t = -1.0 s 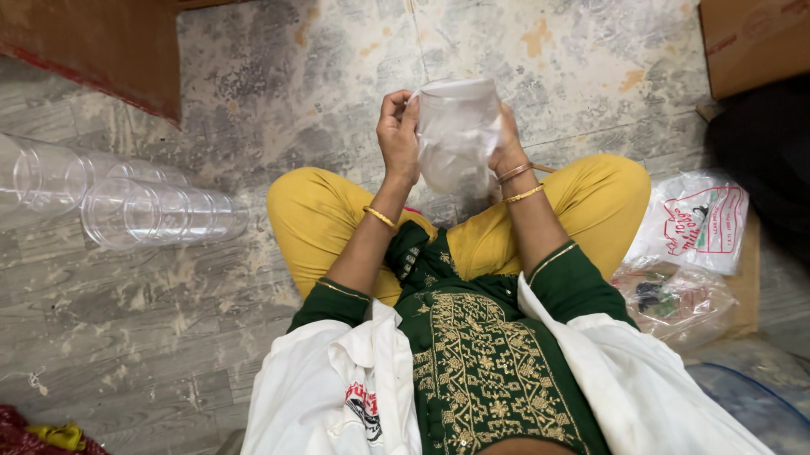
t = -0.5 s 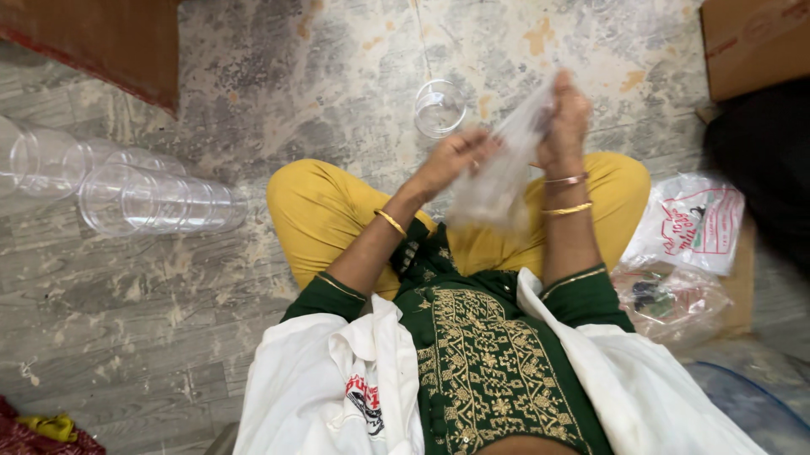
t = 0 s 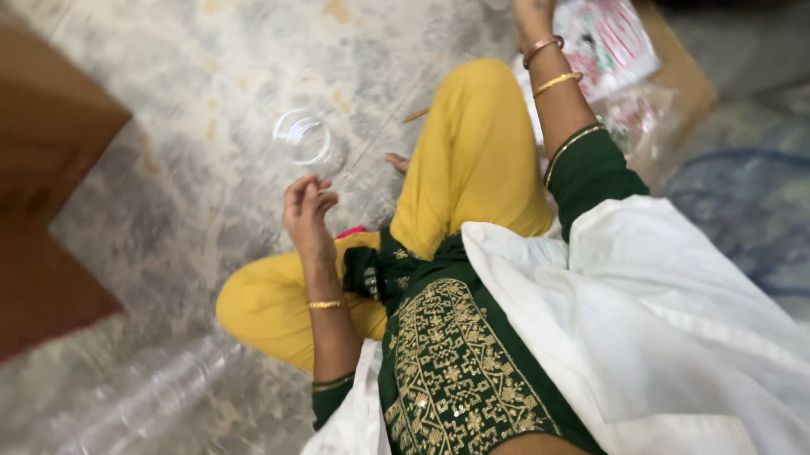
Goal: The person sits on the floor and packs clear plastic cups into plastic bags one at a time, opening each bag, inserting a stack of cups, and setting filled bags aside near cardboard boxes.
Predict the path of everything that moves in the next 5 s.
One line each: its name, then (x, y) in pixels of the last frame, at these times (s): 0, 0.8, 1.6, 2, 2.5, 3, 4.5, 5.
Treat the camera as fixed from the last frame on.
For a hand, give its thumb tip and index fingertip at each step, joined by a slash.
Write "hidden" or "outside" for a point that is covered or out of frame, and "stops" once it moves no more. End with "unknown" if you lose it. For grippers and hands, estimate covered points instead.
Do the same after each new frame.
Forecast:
white plastic bag: (600, 45) (600, 45) (523, 110) (466, 159) (354, 145) (356, 177) (360, 179) (348, 138)
left hand: (310, 186)/(311, 178) (294, 201)/(298, 197) (308, 186)/(311, 179) (442, 183)/(392, 136) (367, 164)/(348, 153) (356, 166)/(342, 153) (379, 137)/(365, 142) (358, 98)/(349, 93)

